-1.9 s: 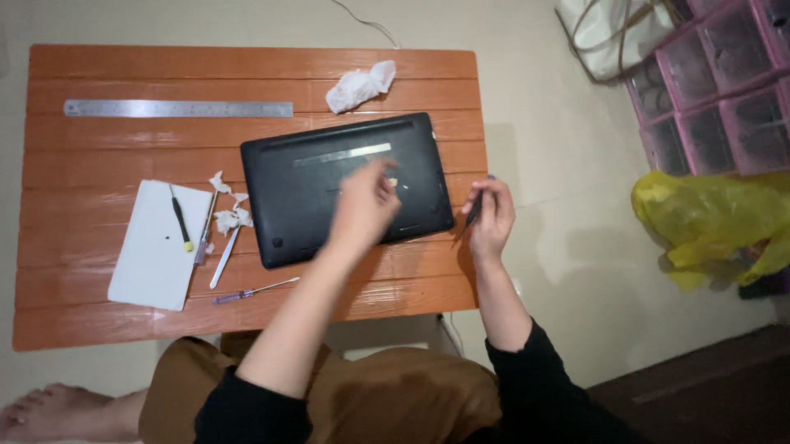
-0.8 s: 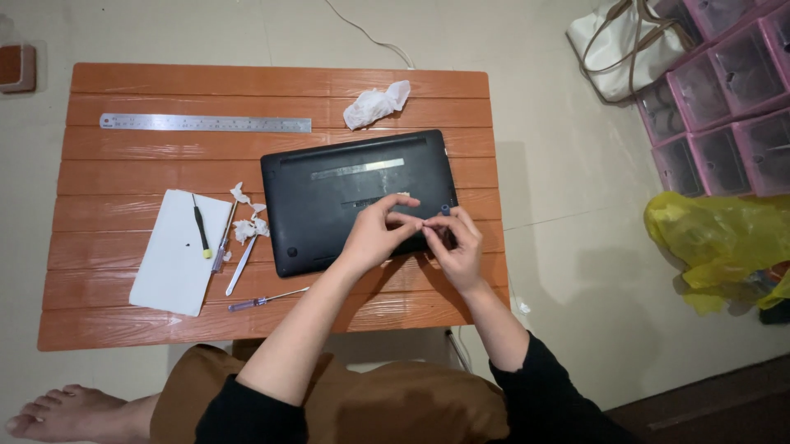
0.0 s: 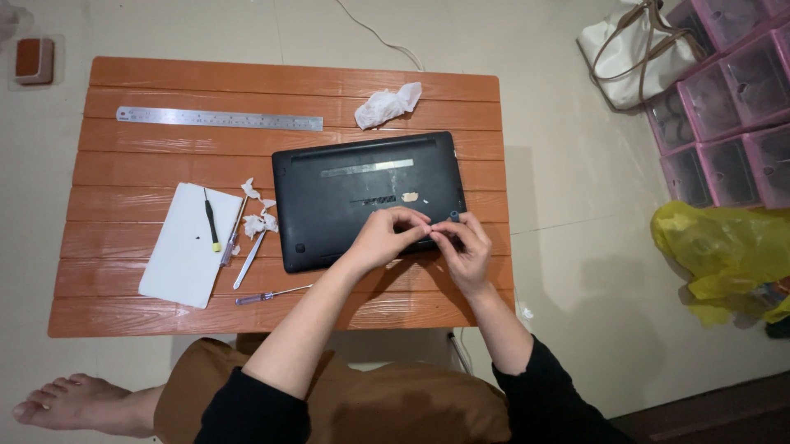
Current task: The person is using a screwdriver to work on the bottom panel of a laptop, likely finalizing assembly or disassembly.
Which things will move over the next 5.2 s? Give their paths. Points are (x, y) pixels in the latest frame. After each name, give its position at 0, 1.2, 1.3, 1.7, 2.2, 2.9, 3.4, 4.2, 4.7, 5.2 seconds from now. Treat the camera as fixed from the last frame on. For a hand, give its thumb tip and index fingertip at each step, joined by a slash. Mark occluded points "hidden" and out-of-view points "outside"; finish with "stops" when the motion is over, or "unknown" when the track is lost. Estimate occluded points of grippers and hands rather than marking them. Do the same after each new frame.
black laptop: (369, 201) (369, 201) (369, 201) (369, 201) (369, 201) (369, 201) (368, 198) (362, 195) (355, 197) (344, 196)
black screwdriver with blue cap: (454, 226) (448, 227) (447, 229) (447, 227) (447, 229) (449, 229) (449, 228) (446, 230) (443, 237) (448, 255)
left hand: (424, 235)/(427, 232) (423, 234)/(422, 229) (424, 232)/(421, 228) (425, 232)/(420, 230) (425, 230)/(421, 231) (418, 234)/(419, 233) (415, 243)/(414, 206) (359, 265)/(373, 197) (393, 238)/(376, 193) (393, 244)/(382, 189)
right hand: (433, 231)/(432, 227) (427, 235)/(428, 230) (425, 234)/(427, 230) (428, 232)/(428, 229) (428, 232)/(429, 228) (427, 232)/(430, 230) (431, 231)/(431, 229) (428, 237)/(428, 235) (426, 242)/(427, 241) (431, 263)/(431, 260)

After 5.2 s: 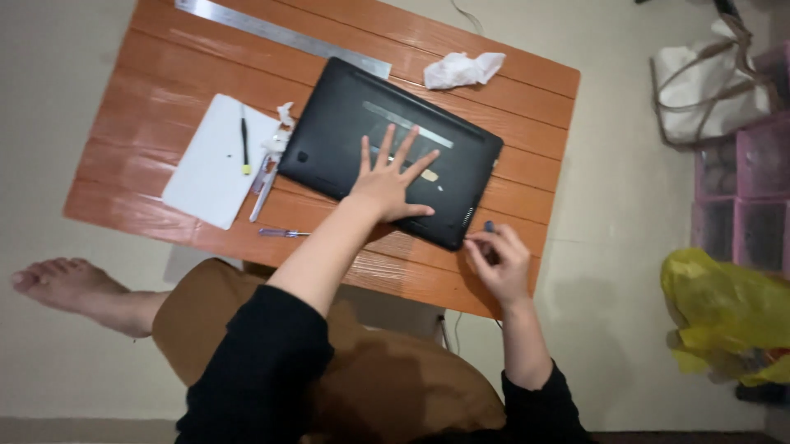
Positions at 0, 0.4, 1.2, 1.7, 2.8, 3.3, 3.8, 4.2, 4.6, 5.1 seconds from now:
black screwdriver with blue cap: (488, 237) (481, 238) (472, 240) (469, 236) (481, 227) stops

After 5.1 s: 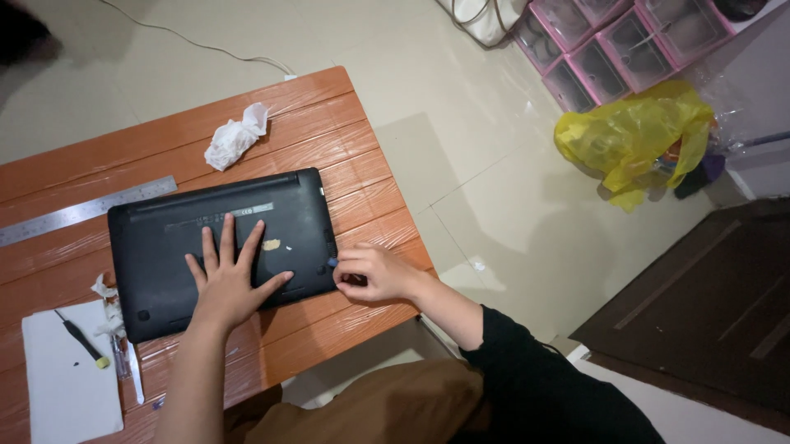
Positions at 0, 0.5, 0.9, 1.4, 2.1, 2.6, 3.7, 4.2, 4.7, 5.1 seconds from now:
black laptop: (225, 253) (223, 253) (221, 253) (222, 253) (218, 255) (212, 252) (213, 275) (211, 278) (216, 278) (217, 275)
black screwdriver with blue cap: (338, 268) (338, 267) (337, 267) (338, 266) (338, 265) (335, 264) (334, 278) (334, 277) (338, 282) (336, 284)
left hand: (289, 271)/(262, 222) (288, 272)/(261, 223) (287, 272)/(260, 223) (288, 272)/(260, 222) (287, 272)/(260, 223) (283, 277)/(254, 227) (282, 286)/(249, 234) stops
right hand: (339, 285)/(341, 284) (338, 285)/(340, 284) (337, 286)/(339, 284) (336, 283)/(339, 282) (336, 283)/(339, 282) (332, 284)/(335, 281) (328, 295)/(327, 292) (327, 294)/(325, 292) (331, 298)/(326, 296) (326, 302)/(324, 298)

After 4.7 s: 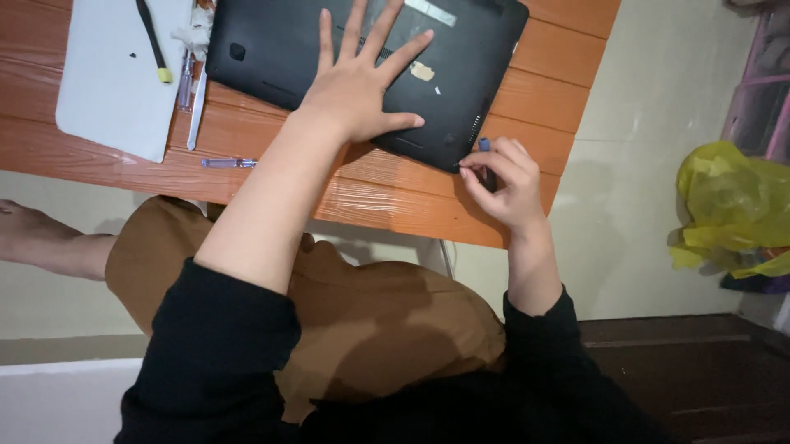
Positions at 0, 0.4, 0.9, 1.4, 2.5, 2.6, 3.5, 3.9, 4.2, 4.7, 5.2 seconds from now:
black laptop: (365, 59) (368, 58) (373, 59) (373, 59) (368, 61) (368, 61) (354, 38) (355, 37) (354, 38) (348, 38) (347, 43)
black screwdriver with blue cap: (486, 160) (483, 161) (483, 163) (483, 165) (505, 166) (505, 168) (505, 195) (487, 200) (486, 202) (480, 202) (479, 201)
left hand: (416, 121)/(427, 33) (419, 121)/(430, 32) (419, 122)/(430, 33) (419, 122)/(431, 32) (413, 143)/(418, 69) (419, 162)/(421, 119) (438, 148)/(422, 16) (440, 150)/(423, 18) (439, 148)/(419, 17) stops
right hand: (464, 170)/(465, 165) (456, 171)/(461, 166) (461, 173)/(462, 169) (461, 170)/(459, 165) (502, 158)/(490, 145) (511, 147)/(512, 125) (506, 187)/(520, 201) (487, 181)/(485, 188) (477, 164)/(485, 203) (472, 166)/(478, 203) (470, 164)/(477, 202)

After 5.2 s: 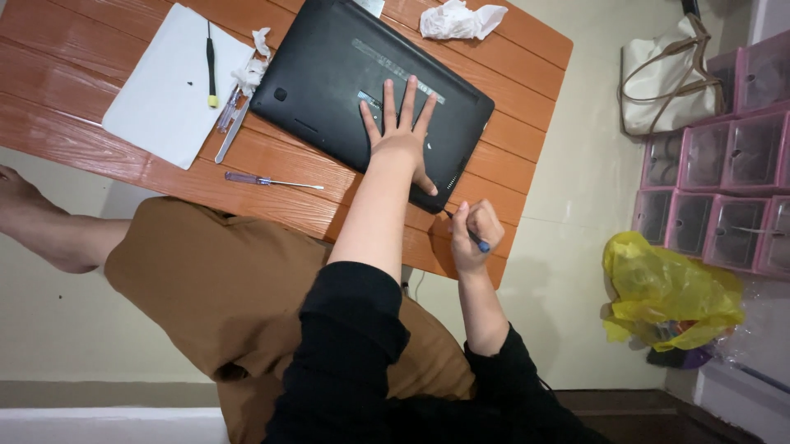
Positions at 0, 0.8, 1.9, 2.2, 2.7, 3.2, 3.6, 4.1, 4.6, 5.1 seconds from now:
black screwdriver with blue cap: (468, 232) (470, 213) (460, 210) (462, 212) (462, 212) (463, 215) (461, 206) (461, 207) (455, 207) (450, 208)
right hand: (463, 202)/(467, 232) (475, 216)/(467, 200) (475, 219)/(478, 209) (471, 222)/(487, 225) (474, 222)/(484, 220) (467, 218)/(488, 227) (472, 209)/(480, 208) (469, 211)/(477, 210) (463, 212)/(463, 207) (443, 223)/(457, 212)

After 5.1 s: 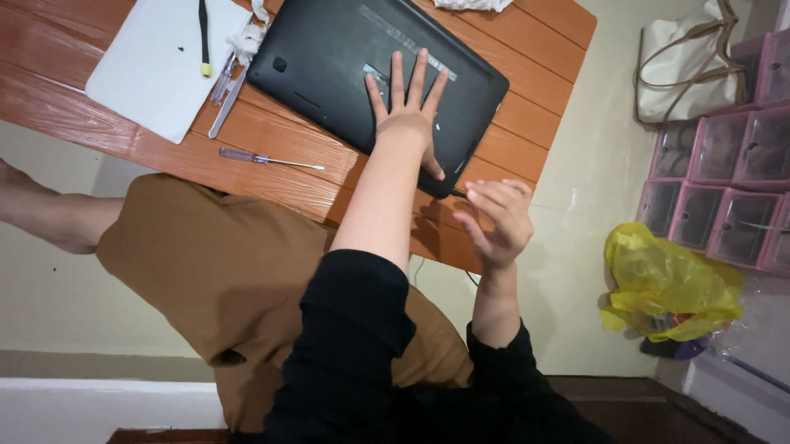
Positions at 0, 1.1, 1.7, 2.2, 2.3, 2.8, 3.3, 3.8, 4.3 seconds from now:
black screwdriver with blue cap: (462, 194) (470, 194) (472, 197) (566, 151) (573, 135) (515, 123) (513, 122) (508, 120) (539, 143)
left hand: (438, 178)/(436, 71) (436, 177)/(435, 69) (437, 175)/(435, 67) (449, 133)/(431, 62) (422, 76)/(410, 34) (181, 30)/(186, 16) (198, 50)/(196, 28) (186, 54)/(191, 14) (273, 30)/(301, 0)
right hand: (454, 209)/(469, 198) (481, 195)/(490, 195) (478, 199)/(498, 206) (600, 137)/(605, 122) (608, 119)/(615, 105) (538, 95)/(536, 86) (533, 92)/(532, 82) (526, 89)/(525, 79) (554, 109)/(554, 93)

